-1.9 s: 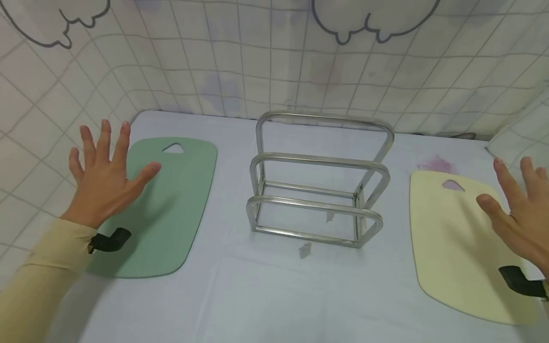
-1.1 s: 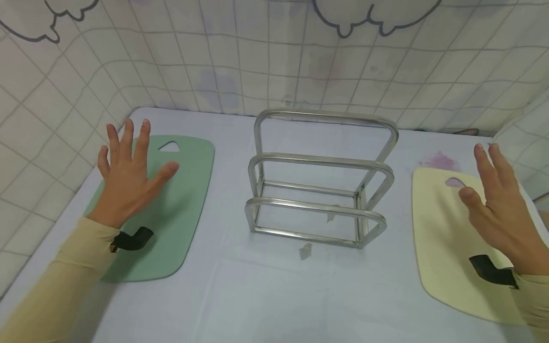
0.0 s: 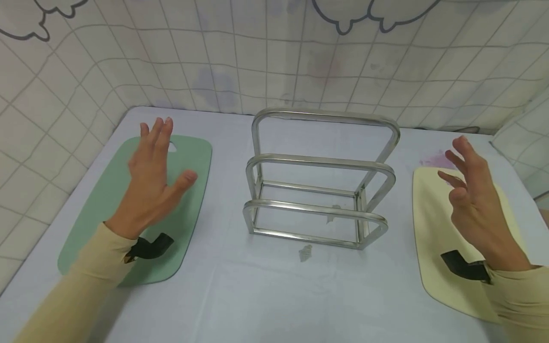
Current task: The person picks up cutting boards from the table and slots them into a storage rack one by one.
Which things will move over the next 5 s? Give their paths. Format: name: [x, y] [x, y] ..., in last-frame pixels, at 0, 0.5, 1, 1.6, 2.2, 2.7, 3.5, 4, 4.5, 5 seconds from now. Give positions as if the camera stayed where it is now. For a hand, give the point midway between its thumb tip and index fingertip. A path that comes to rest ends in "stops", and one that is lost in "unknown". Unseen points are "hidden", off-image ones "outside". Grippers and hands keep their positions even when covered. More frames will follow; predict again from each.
left hand: [184, 148] [191, 150] [195, 153] [206, 162] [218, 171] [226, 177] [232, 182] [242, 189] [246, 191] [250, 193]
right hand: [445, 161] [437, 168] [430, 172] [418, 183] [407, 190] [399, 196] [387, 199] [375, 205] [373, 207] [371, 209]

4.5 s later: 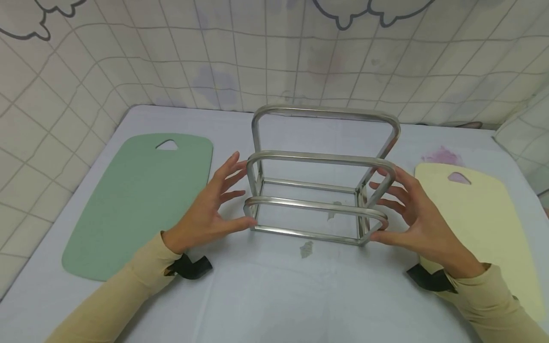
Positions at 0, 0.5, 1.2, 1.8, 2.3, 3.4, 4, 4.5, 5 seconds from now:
left hand: [247, 188] [251, 190] [253, 192] stops

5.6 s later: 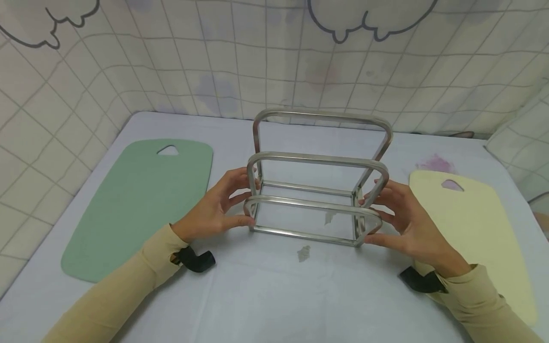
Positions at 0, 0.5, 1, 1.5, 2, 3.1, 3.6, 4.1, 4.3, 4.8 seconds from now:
metal cutting board rack: [317, 178] [317, 175] [315, 171] [314, 168] [315, 165] [315, 161] [314, 160] stops
left hand: [256, 196] [256, 193] [256, 189] [256, 186] [257, 184] [257, 180] [257, 179] stops
right hand: [367, 211] [366, 207] [364, 204] [362, 201] [361, 198] [362, 192] [361, 190] stops

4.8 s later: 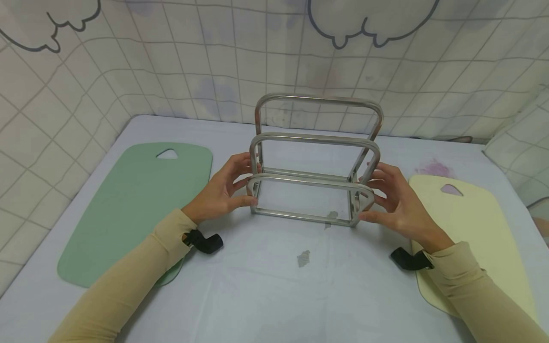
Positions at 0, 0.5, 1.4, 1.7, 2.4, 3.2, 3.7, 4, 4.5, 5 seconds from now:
metal cutting board rack: [314, 160] [314, 158] [314, 157] [313, 156] [313, 154] [313, 152] [313, 151] stops
left hand: [257, 179] [257, 178] [258, 176] [258, 175] [258, 173] [259, 171] [259, 170] stops
right hand: [360, 191] [359, 190] [358, 188] [358, 187] [357, 185] [357, 182] [356, 180] stops

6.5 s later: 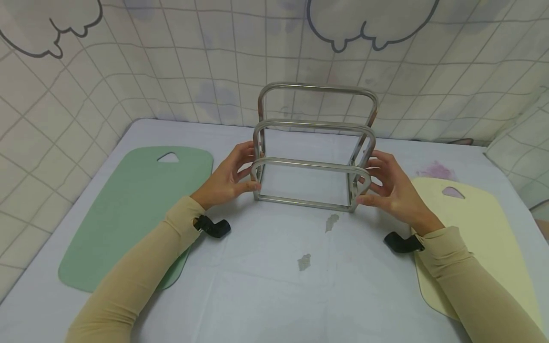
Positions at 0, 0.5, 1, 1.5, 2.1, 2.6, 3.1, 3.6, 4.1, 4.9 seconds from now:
right hand: [356, 176] [356, 175] [356, 175] [355, 174] [355, 172] [355, 172] [355, 170] [355, 169] stops

